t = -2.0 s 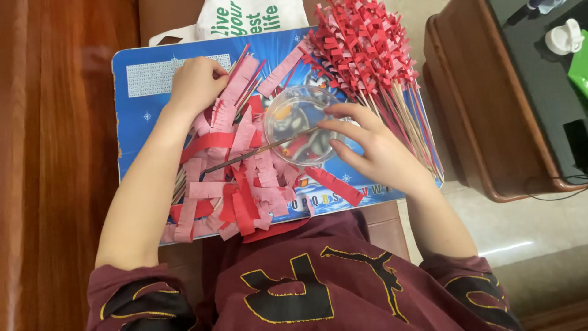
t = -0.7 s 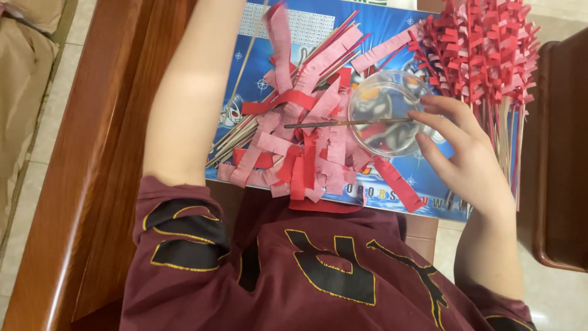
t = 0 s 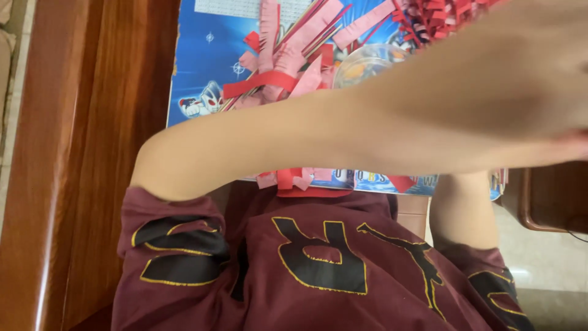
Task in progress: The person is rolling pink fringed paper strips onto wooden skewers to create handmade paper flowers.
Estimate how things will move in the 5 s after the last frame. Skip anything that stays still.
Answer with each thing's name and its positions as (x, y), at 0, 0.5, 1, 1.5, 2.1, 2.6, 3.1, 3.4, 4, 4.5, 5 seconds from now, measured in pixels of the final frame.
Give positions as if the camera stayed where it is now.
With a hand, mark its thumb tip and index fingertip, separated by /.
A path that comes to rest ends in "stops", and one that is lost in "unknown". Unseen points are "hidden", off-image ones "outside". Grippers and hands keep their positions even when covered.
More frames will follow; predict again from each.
wooden skewer: hidden (476, 97) (458, 107) (492, 142) (462, 122) (439, 110) (474, 86) (483, 77) (501, 112) (439, 56) (431, 54)
pink and red fringed paper strip: (308, 79) (308, 79) (305, 93) (302, 87) (275, 35) (438, 39) (455, 80) (445, 88) (424, 53) (424, 14) (427, 15)
left hand: (553, 130)/outside (309, 78)/(309, 74) (297, 84)/(292, 79) (317, 66)/(307, 65) (281, 5)/(288, 0) (404, 66)/(417, 38) (428, 126)/(447, 67) (442, 69)/(447, 38) outside outside outside
right hand: (494, 91)/(498, 74) (469, 91)/(451, 95) (483, 97)/(459, 106) (460, 125)/(449, 118) (454, 135)/(458, 120) (480, 75)/(442, 61) (482, 71)/(475, 70) (477, 75)/(480, 72) (486, 132)/(503, 116) (423, 139)/(435, 116) (420, 139)/(431, 116)

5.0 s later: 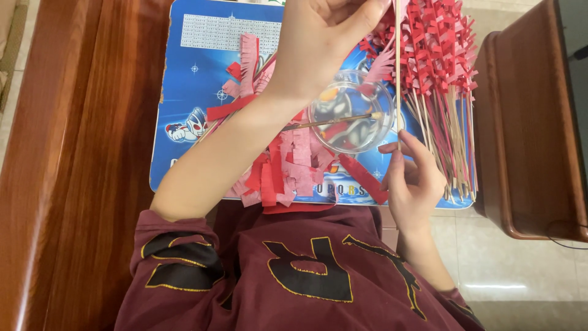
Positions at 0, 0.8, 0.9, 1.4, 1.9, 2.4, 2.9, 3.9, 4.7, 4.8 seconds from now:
pink and red fringed paper strip: (390, 44) (410, 32) (409, 38) (409, 31) (411, 37) (413, 43) (410, 51) (397, 39) stops
left hand: (381, 2)/(387, 3) (371, 0)/outside (372, 1)/outside (381, 8)/outside (378, 9)/outside (374, 11)/(389, 2) (373, 13)/outside (376, 18)/(383, 3) (380, 24)/(388, 7) (381, 24)/(388, 9)
right hand: (397, 154)/(404, 132) (397, 154)/(405, 133) (397, 154)/(405, 134) (397, 153)/(404, 133) (396, 155)/(404, 135) (393, 159)/(401, 138) stops

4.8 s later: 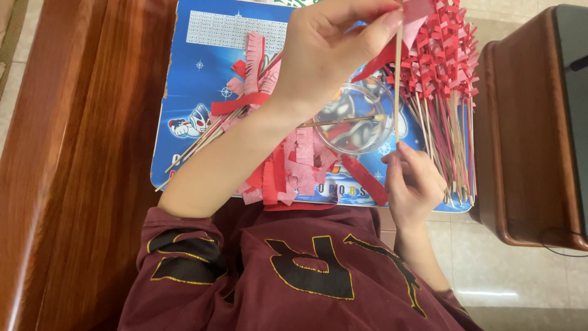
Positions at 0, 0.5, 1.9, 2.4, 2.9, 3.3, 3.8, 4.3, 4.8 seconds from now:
wooden skewer: (398, 78) (394, 83) (390, 104) (374, 105) (381, 110) (376, 107) (359, 122) (357, 118) (361, 115)
pink and red fringed paper strip: (402, 41) (405, 78) (409, 90) (381, 74) (385, 79) (391, 68) (362, 78) (358, 75) (369, 73)
left hand: (389, 26)/(396, 13) (387, 23)/(398, 7) (390, 37)/(411, 24) (366, 16)/(378, 8) (371, 39)/(384, 16) (364, 40)/(365, 15) (350, 47)/(365, 45) (344, 55)/(353, 63) (347, 60)/(367, 56)
right hand: (393, 157)/(401, 142) (390, 158)/(397, 143) (383, 178)/(374, 164) (376, 161)/(370, 153) (390, 161)/(376, 158) (377, 153)/(373, 138) (367, 158)/(361, 145) (364, 160)/(348, 152) (374, 157)/(355, 157)

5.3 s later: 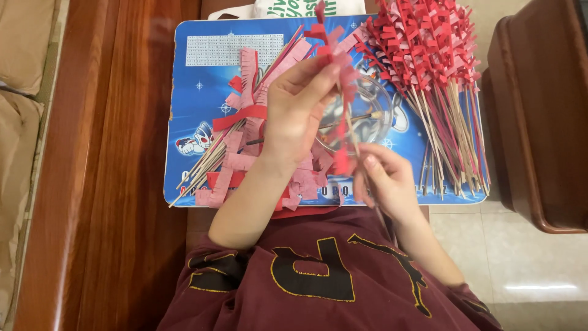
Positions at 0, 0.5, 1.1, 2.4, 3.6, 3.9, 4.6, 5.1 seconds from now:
wooden skewer: (349, 120) (352, 118) (356, 124) (363, 122) (368, 121) (368, 116) (339, 114) (341, 117)
pink and red fringed paper strip: (344, 78) (347, 76) (351, 89) (359, 83) (358, 79) (362, 74) (317, 72) (318, 75)
left hand: (329, 74)/(338, 56) (327, 80)/(345, 77) (332, 95)/(347, 93) (348, 103)/(363, 93) (357, 111)/(370, 105) (358, 110)/(367, 103) (317, 90)/(320, 83) (320, 91)/(322, 85)
right hand: (369, 159)/(352, 154) (368, 159)/(351, 154) (381, 165)/(361, 170) (377, 154)/(355, 153) (382, 148)/(365, 143) (376, 146)/(368, 133) (368, 118)/(357, 88) (375, 124)/(365, 97)

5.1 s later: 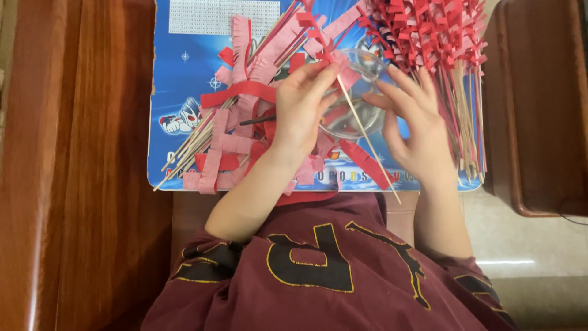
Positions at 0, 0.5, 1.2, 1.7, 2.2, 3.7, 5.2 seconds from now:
wooden skewer: (349, 99) (362, 103) (370, 96) (379, 96) (379, 100) stops
pink and red fringed paper strip: (328, 51) (343, 53) (351, 48) (362, 49) stops
left hand: (329, 69)/(330, 63) (341, 74)/(342, 67) (348, 72)/(359, 67) (369, 91)/(381, 86) (372, 95)/(385, 85) (365, 92)/(373, 80) (365, 87)/(375, 79)
right hand: (386, 110)/(379, 80) (395, 109)/(382, 89) (377, 120)/(373, 103) (388, 123)/(385, 106) (390, 124)/(379, 110) (381, 129)/(370, 118) (375, 127)/(363, 120)

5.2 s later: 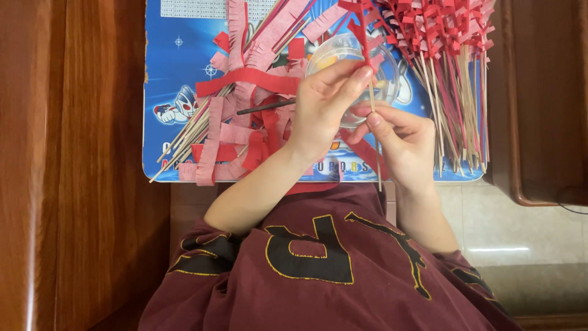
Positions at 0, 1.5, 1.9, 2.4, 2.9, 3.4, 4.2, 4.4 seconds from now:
wooden skewer: (371, 90) (421, 71) (421, 71) (421, 71) (421, 71) (421, 71) (421, 71) hidden
pink and red fringed paper strip: (362, 37) (415, 23) hidden hidden hidden hidden hidden hidden
left hand: (361, 77)/(371, 69) (218, 68)/(213, 61) (241, 58)/(239, 44) (274, 53)/(278, 38) (272, 25)/(270, 13) (276, 2)/outside unknown
right hand: (371, 118)/(358, 111) (436, 98)/(435, 92) (422, 100)/(424, 93) (420, 100)/(424, 93) (416, 101)/(418, 92) (414, 103)/(417, 94) (416, 103)/(412, 96) (397, 108)/(395, 97)

